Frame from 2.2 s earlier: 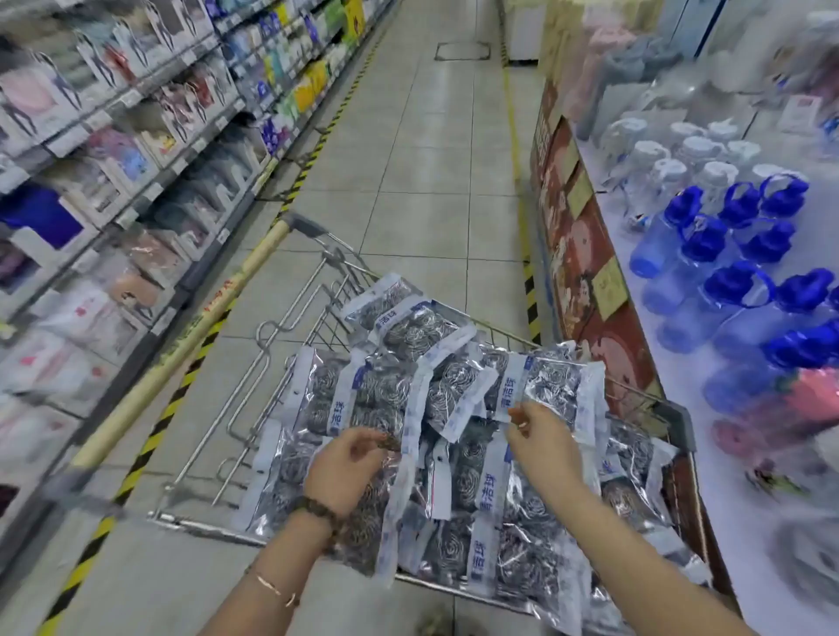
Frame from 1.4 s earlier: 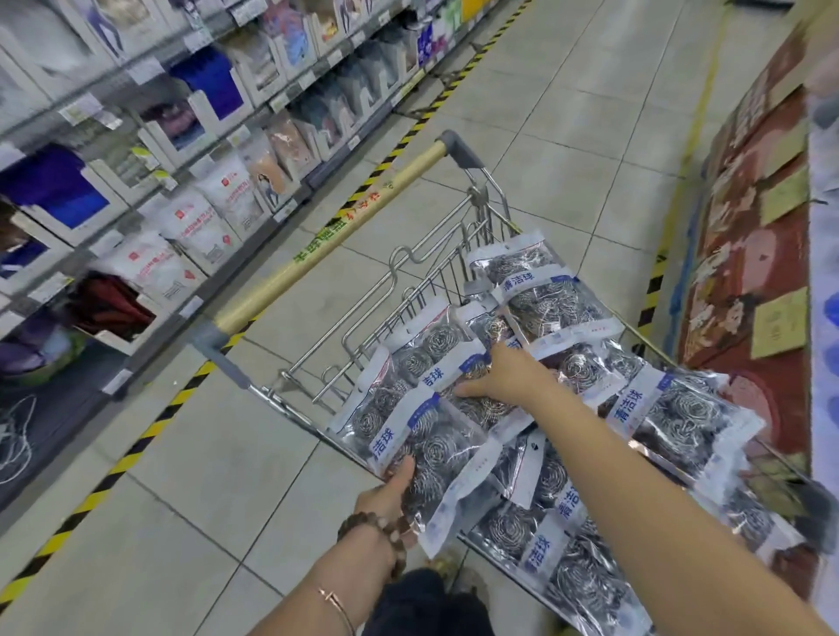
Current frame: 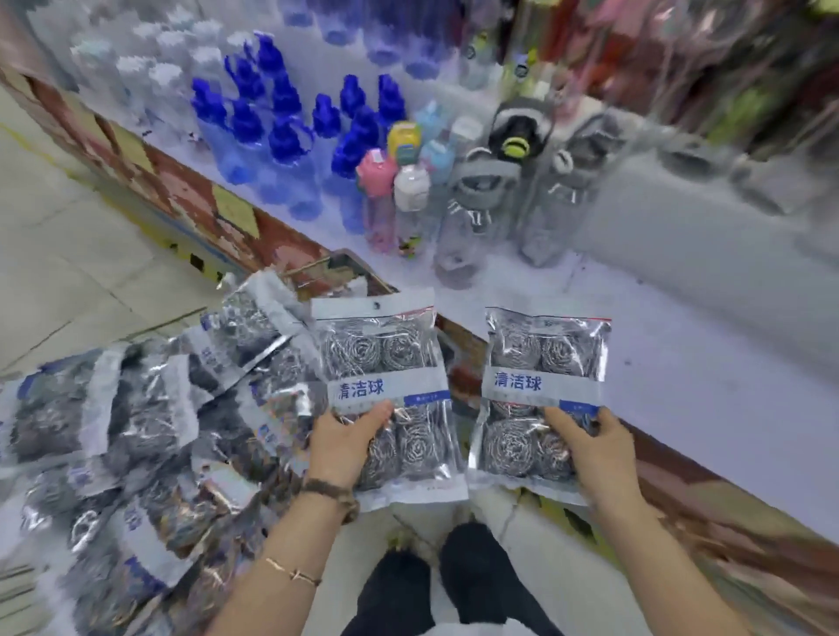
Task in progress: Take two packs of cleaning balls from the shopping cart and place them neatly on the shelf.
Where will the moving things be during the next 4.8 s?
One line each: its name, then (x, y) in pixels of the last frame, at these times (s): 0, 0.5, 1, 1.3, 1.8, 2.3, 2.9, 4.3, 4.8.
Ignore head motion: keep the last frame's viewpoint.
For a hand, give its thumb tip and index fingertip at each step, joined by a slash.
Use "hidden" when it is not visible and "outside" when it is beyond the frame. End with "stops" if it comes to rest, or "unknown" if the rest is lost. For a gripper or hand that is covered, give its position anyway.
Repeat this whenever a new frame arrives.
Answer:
pack of steel cleaning balls: (387, 396) (712, 452) outside (834, 414) (836, 405) (828, 402) stops
pack of steel cleaning balls: (541, 397) outside outside outside outside outside stops
left hand: (391, 405)/(381, 394) (715, 459)/(695, 447) outside/(806, 430) outside/(806, 413) (829, 404)/(807, 398) (823, 407)/(787, 395) (823, 418)/(804, 399) (300, 526)/(265, 514) (132, 541)/(103, 538)
right hand: (543, 408)/(554, 405) outside outside outside outside outside outside (358, 452)/(334, 420) (183, 491)/(208, 455)

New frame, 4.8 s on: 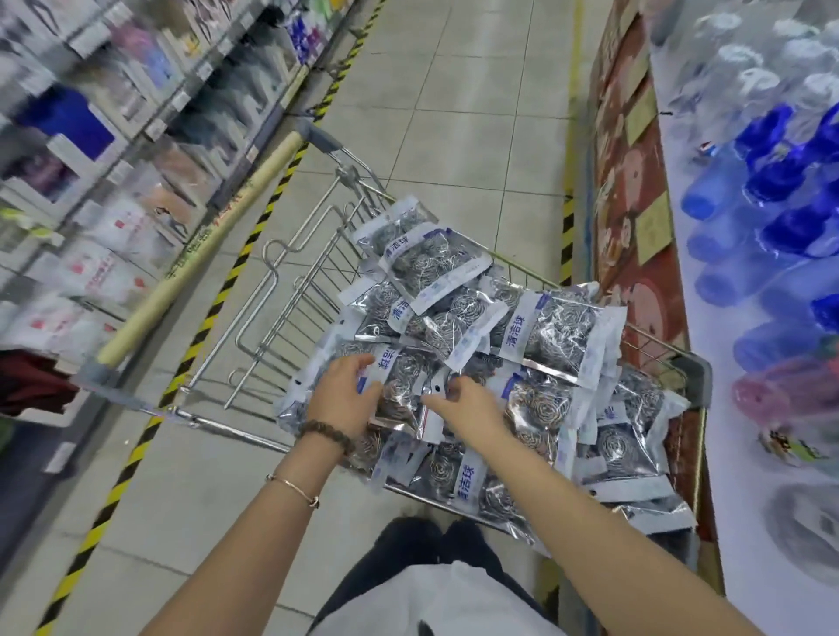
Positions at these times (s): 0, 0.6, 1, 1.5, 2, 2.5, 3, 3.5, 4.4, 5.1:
pack of steel cleaning balls: (383, 380) (349, 413) (361, 370) (343, 356) (361, 370) (431, 407) (512, 515) outside outside outside
pack of steel cleaning balls: (433, 321) (433, 321) (433, 321) (434, 335) (454, 385) (552, 438) (654, 633) outside outside outside
left hand: (377, 380)/(372, 358) (362, 352)/(367, 342) (352, 369)/(346, 364) (337, 344)/(329, 354) (362, 363)/(350, 365) (431, 395)/(408, 397) (513, 479)/(493, 484) outside outside outside
right hand: (419, 392)/(448, 384) (392, 407)/(381, 402) (432, 294)/(427, 295) (425, 318)/(487, 286) (447, 404)/(454, 384) (558, 441)/(572, 438) outside outside outside outside

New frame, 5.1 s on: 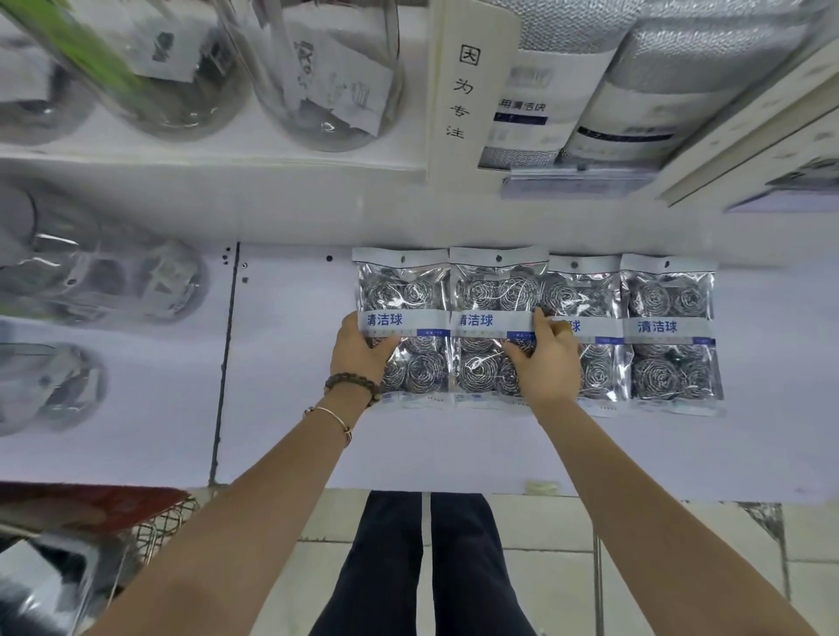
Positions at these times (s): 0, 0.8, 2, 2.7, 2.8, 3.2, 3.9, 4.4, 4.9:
pack of steel cleaning balls: (497, 324) (494, 327) (480, 338) stops
left hand: (394, 332)/(371, 316) (392, 363)/(369, 323) outside outside outside outside outside outside outside
right hand: (506, 341)/(539, 308) (500, 372)/(523, 317) outside outside outside outside outside outside outside

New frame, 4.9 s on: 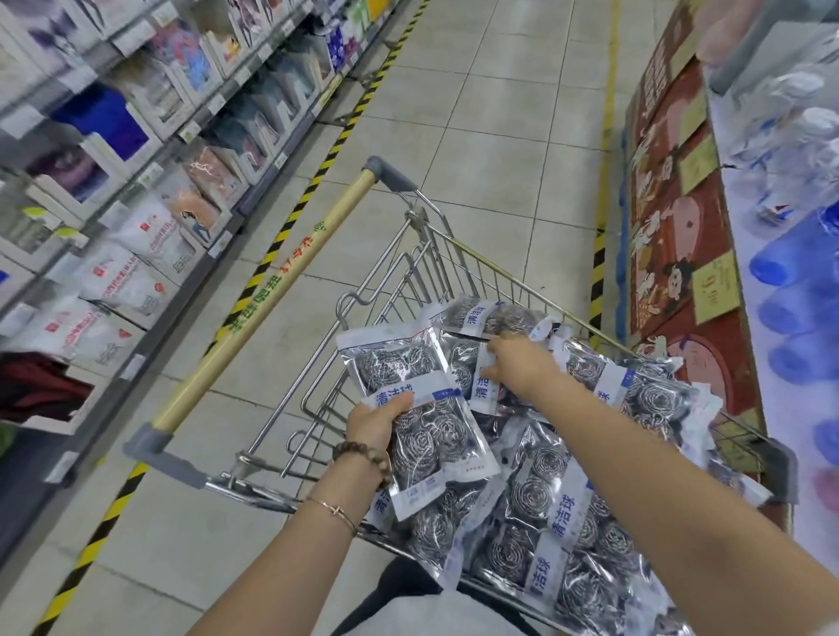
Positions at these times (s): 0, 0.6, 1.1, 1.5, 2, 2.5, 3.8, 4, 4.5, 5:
pack of steel cleaning balls: (417, 410) (420, 424) (436, 417) (519, 419) (673, 606) outside outside outside outside outside
pack of steel cleaning balls: (485, 374) (502, 411) (547, 412) (653, 475) outside outside outside outside outside outside
left hand: (413, 392)/(399, 403) (420, 406)/(399, 412) (435, 404)/(422, 411) (522, 395)/(505, 404) (728, 595)/(669, 570) outside outside outside outside outside
right hand: (480, 368)/(490, 351) (486, 394)/(530, 379) (544, 399)/(568, 399) (660, 464)/(684, 469) outside outside outside outside outside outside

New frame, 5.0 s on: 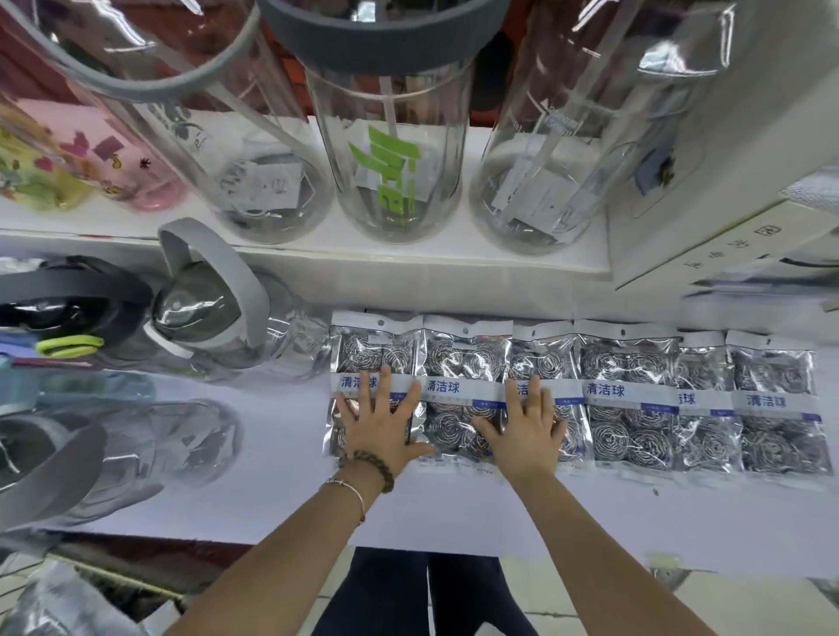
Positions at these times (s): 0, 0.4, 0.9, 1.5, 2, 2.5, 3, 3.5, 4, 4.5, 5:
left hand: (435, 443)/(417, 375) (447, 439)/(423, 377) (440, 430)/(413, 367) (396, 419)/(389, 378) (284, 592)/(246, 556) outside outside outside outside outside outside
right hand: (474, 413)/(512, 374) (481, 411)/(521, 376) (482, 404)/(520, 373) (462, 398)/(473, 355) (335, 521)/(311, 471) outside outside outside outside outside outside

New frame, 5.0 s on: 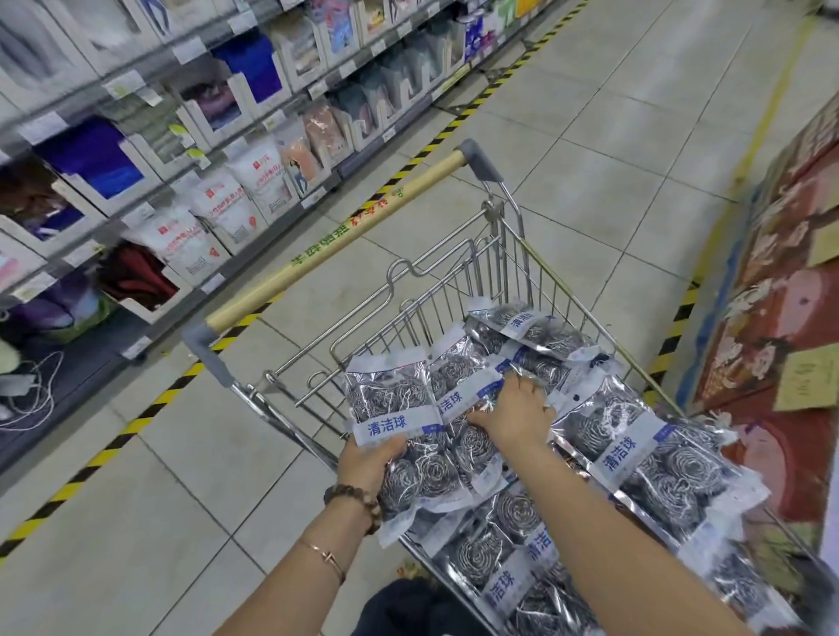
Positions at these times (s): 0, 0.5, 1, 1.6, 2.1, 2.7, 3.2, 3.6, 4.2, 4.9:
pack of steel cleaning balls: (400, 433) (421, 428) (527, 468) outside outside outside outside outside outside outside
pack of steel cleaning balls: (468, 404) (513, 413) (683, 575) outside outside outside outside outside outside outside
left hand: (416, 429)/(375, 424) (420, 437)/(416, 433) (532, 453)/(500, 426) outside outside outside outside outside outside outside
right hand: (469, 413)/(513, 375) (514, 430)/(543, 417) (684, 579)/(735, 609) outside outside outside outside outside outside outside

